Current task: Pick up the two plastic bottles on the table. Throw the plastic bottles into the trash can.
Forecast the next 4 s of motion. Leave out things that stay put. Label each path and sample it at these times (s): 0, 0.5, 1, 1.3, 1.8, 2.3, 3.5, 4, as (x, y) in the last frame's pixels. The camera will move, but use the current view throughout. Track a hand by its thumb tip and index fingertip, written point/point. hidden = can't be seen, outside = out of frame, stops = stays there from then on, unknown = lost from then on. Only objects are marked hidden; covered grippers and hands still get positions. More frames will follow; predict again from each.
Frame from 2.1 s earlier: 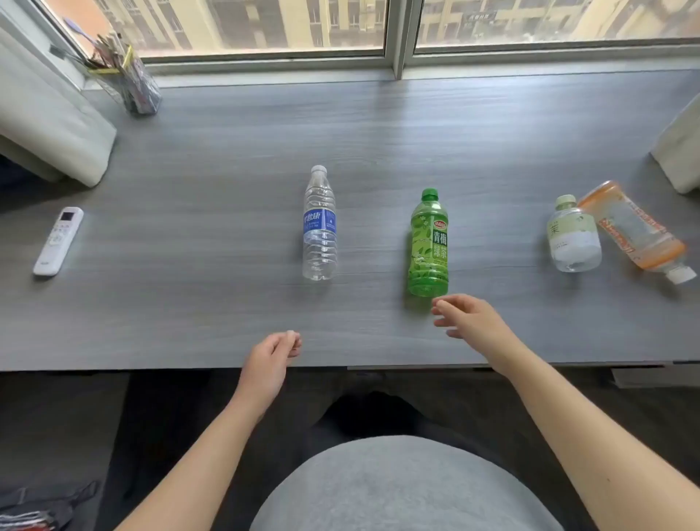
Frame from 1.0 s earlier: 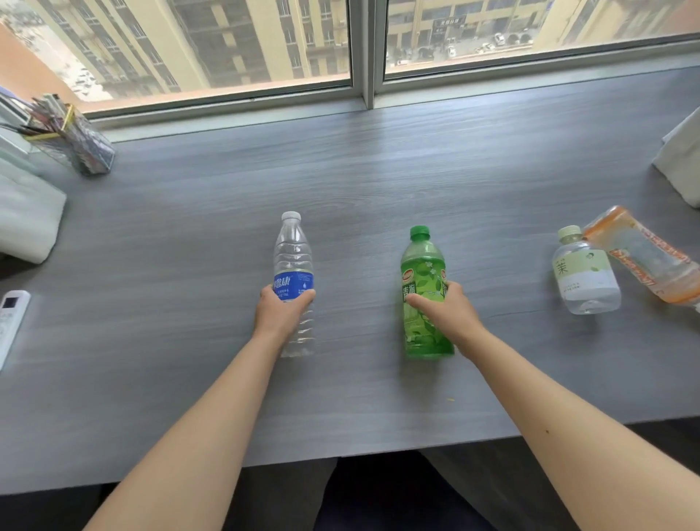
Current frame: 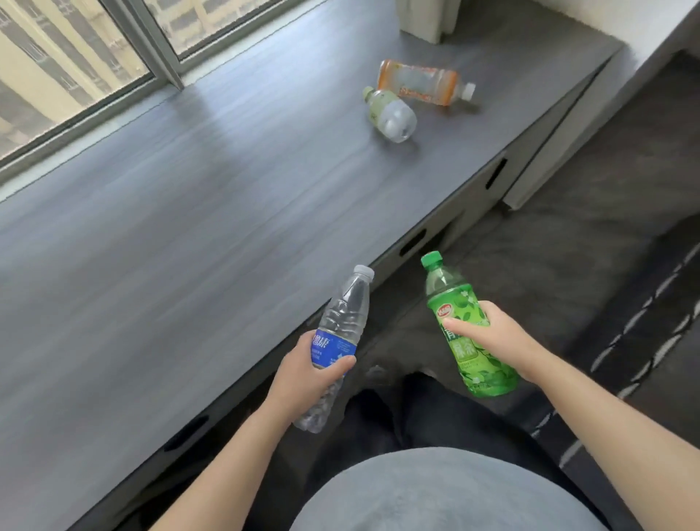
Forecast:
clear water bottle with blue label: (334, 348) (404, 361) (448, 287) (528, 240) (562, 201) (678, 115) outside outside
green tea bottle with green cap: (468, 328) (633, 437) (667, 455) outside outside outside outside outside
left hand: (354, 358)/(333, 338) (409, 373)/(389, 351) (448, 305)/(429, 285) (524, 258)/(504, 239) (559, 218)/(525, 202) (676, 132)/(637, 121) outside outside
right hand: (442, 321)/(455, 312) (593, 415)/(616, 417) (634, 428)/(660, 446) (674, 431)/(691, 461) outside outside outside outside

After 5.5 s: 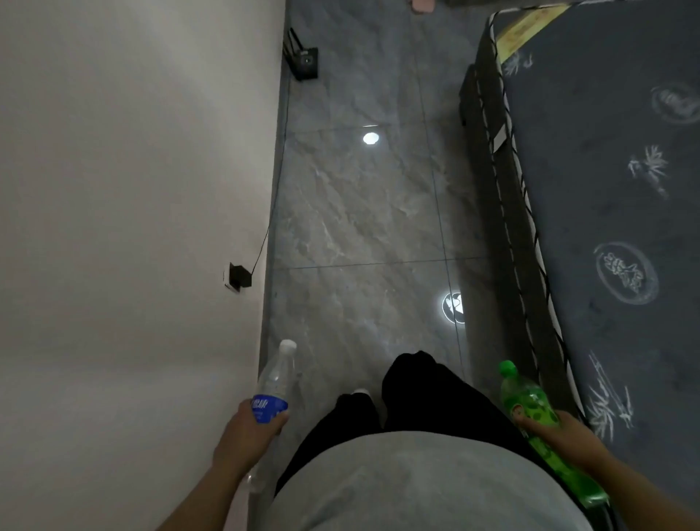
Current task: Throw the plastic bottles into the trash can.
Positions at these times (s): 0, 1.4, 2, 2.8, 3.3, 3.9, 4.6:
clear water bottle with blue label: (269, 411) (336, 58) (319, 3) outside outside outside outside
green tea bottle with green cap: (547, 432) (507, 38) outside outside outside outside outside
left hand: (288, 413)/(263, 408) (350, 61)/(336, 62) outside/(316, 12) outside outside outside outside
right hand: (515, 423)/(528, 435) (491, 62)/(499, 80) outside outside outside outside outside

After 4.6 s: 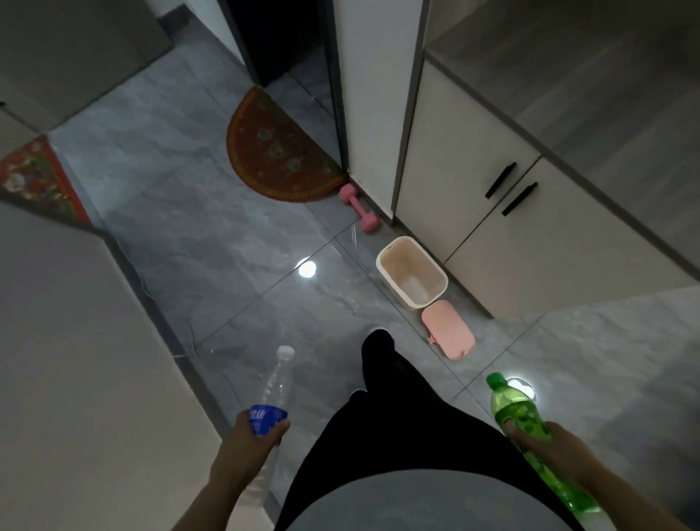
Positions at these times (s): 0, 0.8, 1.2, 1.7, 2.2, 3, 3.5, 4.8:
clear water bottle with blue label: (267, 420) (249, 274) (273, 236) (319, 257) (341, 252) (400, 273) (405, 279) (402, 280)
green tea bottle with green cap: (536, 442) (459, 397) (398, 346) (407, 288) (405, 285) (413, 281) stops
left hand: (286, 420)/(262, 423) (262, 275)/(245, 266) (284, 240)/(275, 228) (327, 264)/(326, 253) (347, 258)/(348, 244) (396, 273)/(409, 263) (402, 283)/(420, 269) (376, 252)/(365, 261)
right hand: (508, 430)/(525, 450) (438, 339)/(466, 362) (387, 294)/(413, 310) (394, 271)/(417, 266) (402, 268)/(414, 263) (391, 302)/(395, 303) (379, 312)/(384, 310) (409, 357)/(400, 353)

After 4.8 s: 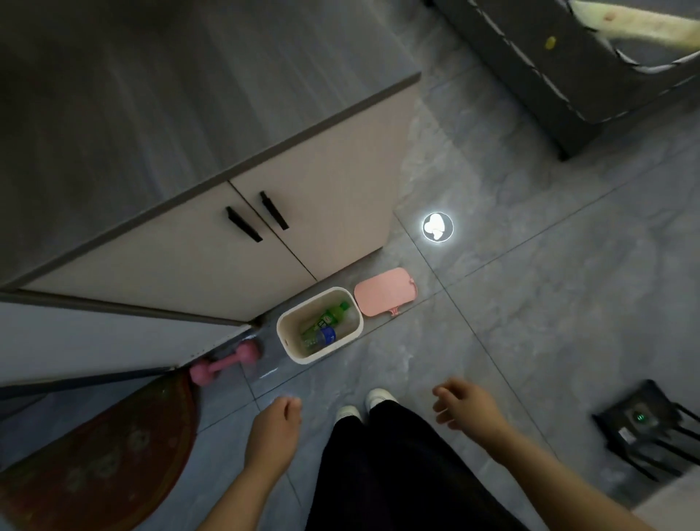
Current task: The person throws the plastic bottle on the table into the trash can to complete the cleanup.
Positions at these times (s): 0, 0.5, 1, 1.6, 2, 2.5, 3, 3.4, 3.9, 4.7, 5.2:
left hand: (294, 401)/(302, 417) (304, 451)/(311, 476) (382, 432)/(383, 457) (501, 325)/(508, 345) (650, 237)/(639, 252) outside outside outside outside outside outside
right hand: (439, 390)/(431, 398) (522, 509)/(507, 510) outside outside outside outside outside outside outside outside outside

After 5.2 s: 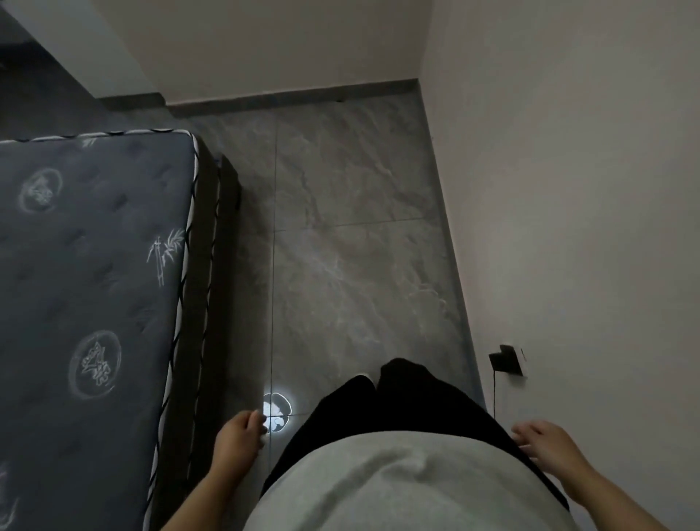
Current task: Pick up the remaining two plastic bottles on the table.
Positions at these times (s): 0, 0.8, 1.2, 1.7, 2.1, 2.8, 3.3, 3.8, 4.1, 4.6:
left hand: (260, 412)/(269, 426) (262, 238)/(271, 244) (253, 136)/(261, 143) (259, 80)/(269, 85) (233, 62)/(242, 62) (184, 24)/(196, 27) (132, 31)/(141, 29) (46, 33)/(55, 29) (12, 37)/(20, 32) outside
right hand: (519, 430)/(512, 444) (453, 168)/(446, 175) (438, 130)/(431, 140) (406, 19)/(403, 29) outside/(354, 0) outside outside outside outside outside

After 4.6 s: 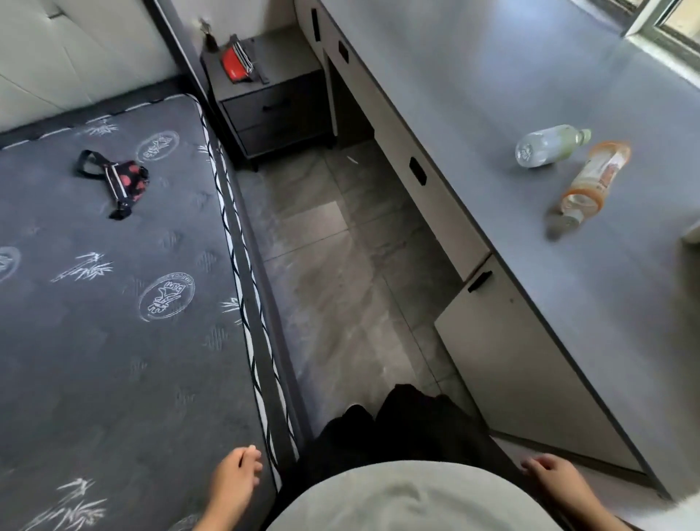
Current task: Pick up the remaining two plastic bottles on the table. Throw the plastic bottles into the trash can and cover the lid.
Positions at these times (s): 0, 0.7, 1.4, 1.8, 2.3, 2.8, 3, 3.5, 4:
small bottle with pale green label: (550, 146) (550, 146) (550, 146) (553, 144) (543, 152) (522, 135) (495, 137) (434, 198) (411, 259)
orange-labelled bottle with white cap: (594, 182) (594, 182) (594, 182) (592, 179) (587, 187) (592, 185) (554, 195) (387, 325) (296, 404)
left hand: (252, 448)/(263, 460) (281, 290)/(285, 298) (444, 123)/(442, 128) (558, 142)/(540, 132) (558, 156)/(535, 144) (532, 132)/(520, 138) (500, 136)/(495, 139) (426, 195)/(444, 198) (398, 265)/(422, 256)
right hand: (525, 466)/(521, 479) (481, 274)/(474, 277) (549, 185)/(546, 188) (585, 172)/(619, 186) (571, 176)/(600, 199) (589, 164)/(591, 187) (556, 167)/(560, 205) (390, 301)/(394, 330) (309, 382)/(299, 409)

